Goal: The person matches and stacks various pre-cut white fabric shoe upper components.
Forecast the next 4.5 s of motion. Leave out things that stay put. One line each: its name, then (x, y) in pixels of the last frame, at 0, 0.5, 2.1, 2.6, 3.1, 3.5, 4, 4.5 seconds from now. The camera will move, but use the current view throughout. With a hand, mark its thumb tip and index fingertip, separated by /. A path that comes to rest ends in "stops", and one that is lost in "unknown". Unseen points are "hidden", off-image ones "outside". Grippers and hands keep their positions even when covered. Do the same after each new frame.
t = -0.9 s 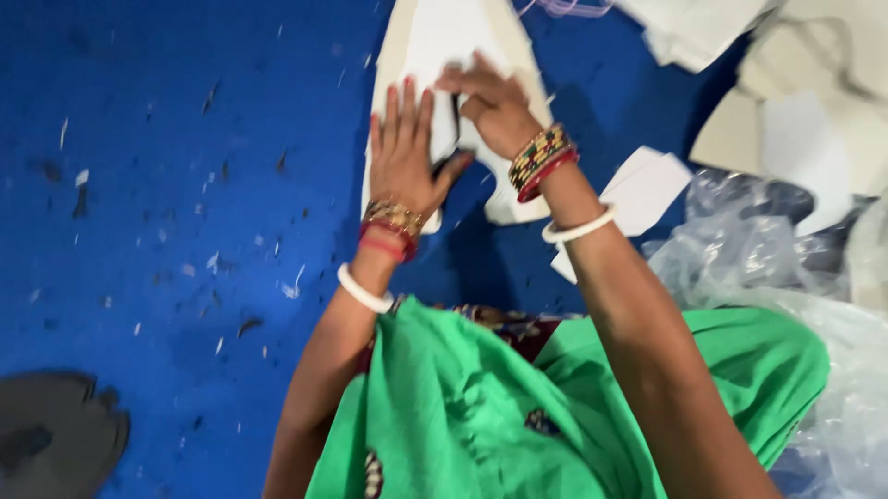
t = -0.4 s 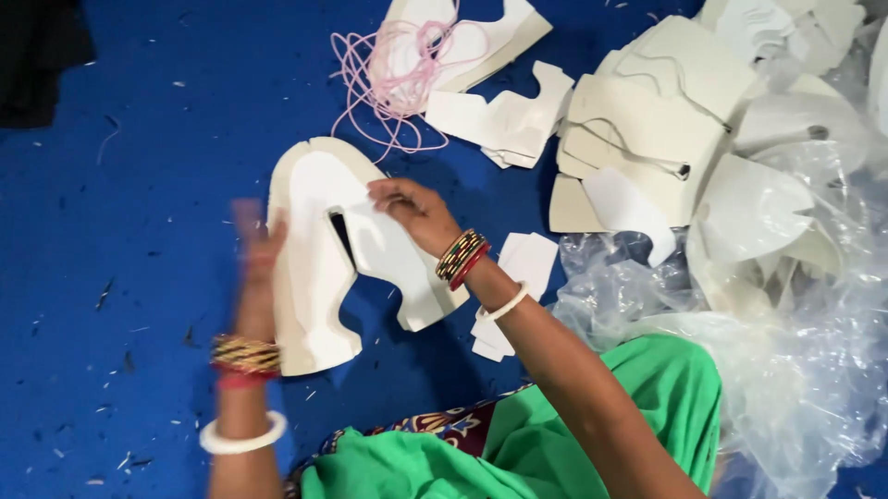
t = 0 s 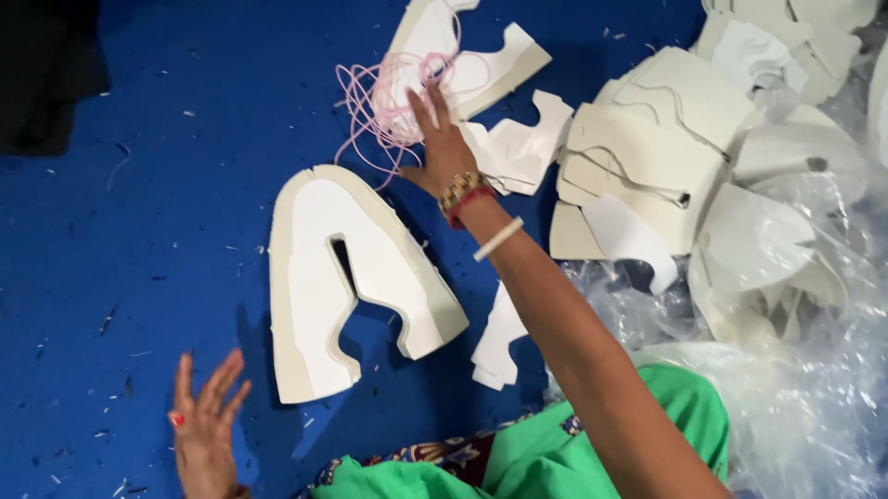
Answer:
tangled pink cord: (393, 100) outside outside outside outside outside hidden hidden
thin stack of white and cream U-shaped shoe uppers: (465, 67) (465, 67) (427, 51) (355, 351) (269, 300) (343, 256) (310, 225) (285, 242)
clear plastic bag with curled white fabric pieces: (770, 274) (770, 274) (770, 274) (770, 274) (770, 274) (770, 274) (770, 274) (820, 313)
left hand: (168, 405)/(181, 353) (163, 443)/(157, 404) (370, 366)/(305, 291) unknown
right hand: (404, 174)/(409, 91) (58, 11)/outside (560, 35)/(613, 22) outside/(502, 321) (436, 340)/(424, 295) (389, 243)/(404, 216) (393, 247)/(433, 180) (702, 302)/(757, 301)

